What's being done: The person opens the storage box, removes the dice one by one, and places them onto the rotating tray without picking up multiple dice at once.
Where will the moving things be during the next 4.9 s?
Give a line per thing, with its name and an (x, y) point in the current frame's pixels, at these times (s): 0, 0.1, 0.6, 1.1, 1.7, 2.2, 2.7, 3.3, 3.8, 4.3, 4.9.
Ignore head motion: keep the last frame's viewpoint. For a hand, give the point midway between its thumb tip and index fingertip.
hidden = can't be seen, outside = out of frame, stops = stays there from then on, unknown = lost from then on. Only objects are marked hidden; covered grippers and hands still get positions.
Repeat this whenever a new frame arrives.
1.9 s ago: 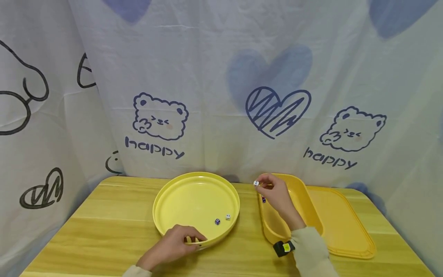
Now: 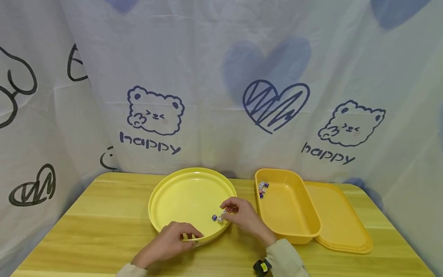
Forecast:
right hand: (220, 208) (220, 208) (221, 206) (220, 206) (244, 182) (260, 166) (264, 167) (266, 181) (263, 183) stops

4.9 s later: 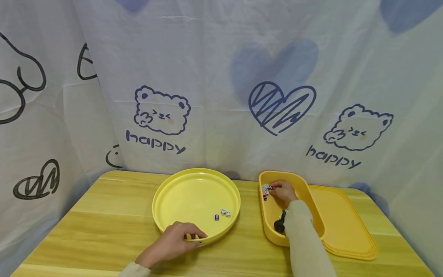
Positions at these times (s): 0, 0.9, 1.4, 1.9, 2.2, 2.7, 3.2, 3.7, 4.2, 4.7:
dark blue die: (271, 188) (271, 186) (271, 186) (273, 182) (272, 175) (268, 168) (257, 177) (239, 195) (229, 203) (227, 209)
right hand: (267, 187) (266, 186) (267, 185) (268, 182) (268, 174) (264, 167) (253, 177) (235, 193) (227, 200) (226, 206)

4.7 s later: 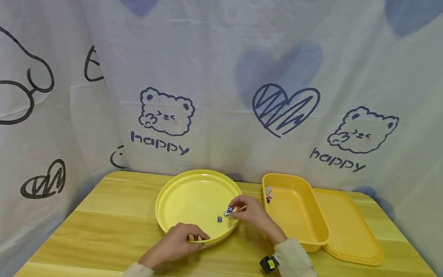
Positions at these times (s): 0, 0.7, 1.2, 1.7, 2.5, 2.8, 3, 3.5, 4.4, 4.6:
dark blue die: (230, 209) (230, 220) stops
right hand: (228, 207) (227, 203) (227, 201) (228, 199) (260, 171) (267, 171) (269, 174) (269, 184) (266, 192) (266, 193)

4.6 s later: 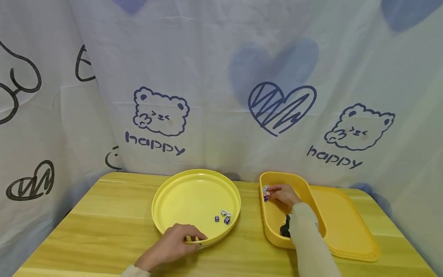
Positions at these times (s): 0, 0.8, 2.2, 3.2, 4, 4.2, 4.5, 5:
white die with red pips: (268, 193) (269, 192) (268, 174) (224, 201) (223, 221) stops
right hand: (264, 192) (265, 192) (264, 172) (221, 199) stops

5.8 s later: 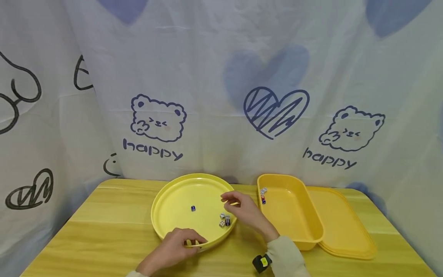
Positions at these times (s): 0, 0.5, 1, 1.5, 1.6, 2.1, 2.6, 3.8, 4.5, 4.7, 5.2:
small translucent blue die: (264, 202) (264, 202) (264, 202) (264, 202) (264, 202) (264, 203) (264, 203) (271, 186) (266, 184) (262, 185) (244, 195)
right hand: (221, 197) (245, 179) (261, 181) (266, 197) (265, 199) (261, 200) (260, 201) (266, 184) (262, 183) (259, 184) (241, 193)

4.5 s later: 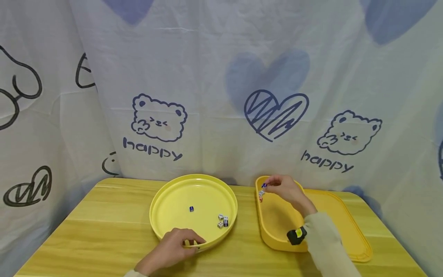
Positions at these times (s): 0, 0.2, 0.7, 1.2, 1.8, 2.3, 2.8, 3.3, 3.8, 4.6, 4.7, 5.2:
small translucent blue die: (264, 185) (261, 186) (243, 196) (222, 212) (218, 216) (218, 233) stops
right hand: (260, 184) (257, 185) (239, 194) (220, 209) (216, 212) (218, 208) (219, 206) (219, 203) (240, 177) (256, 174) (258, 177) (257, 188)

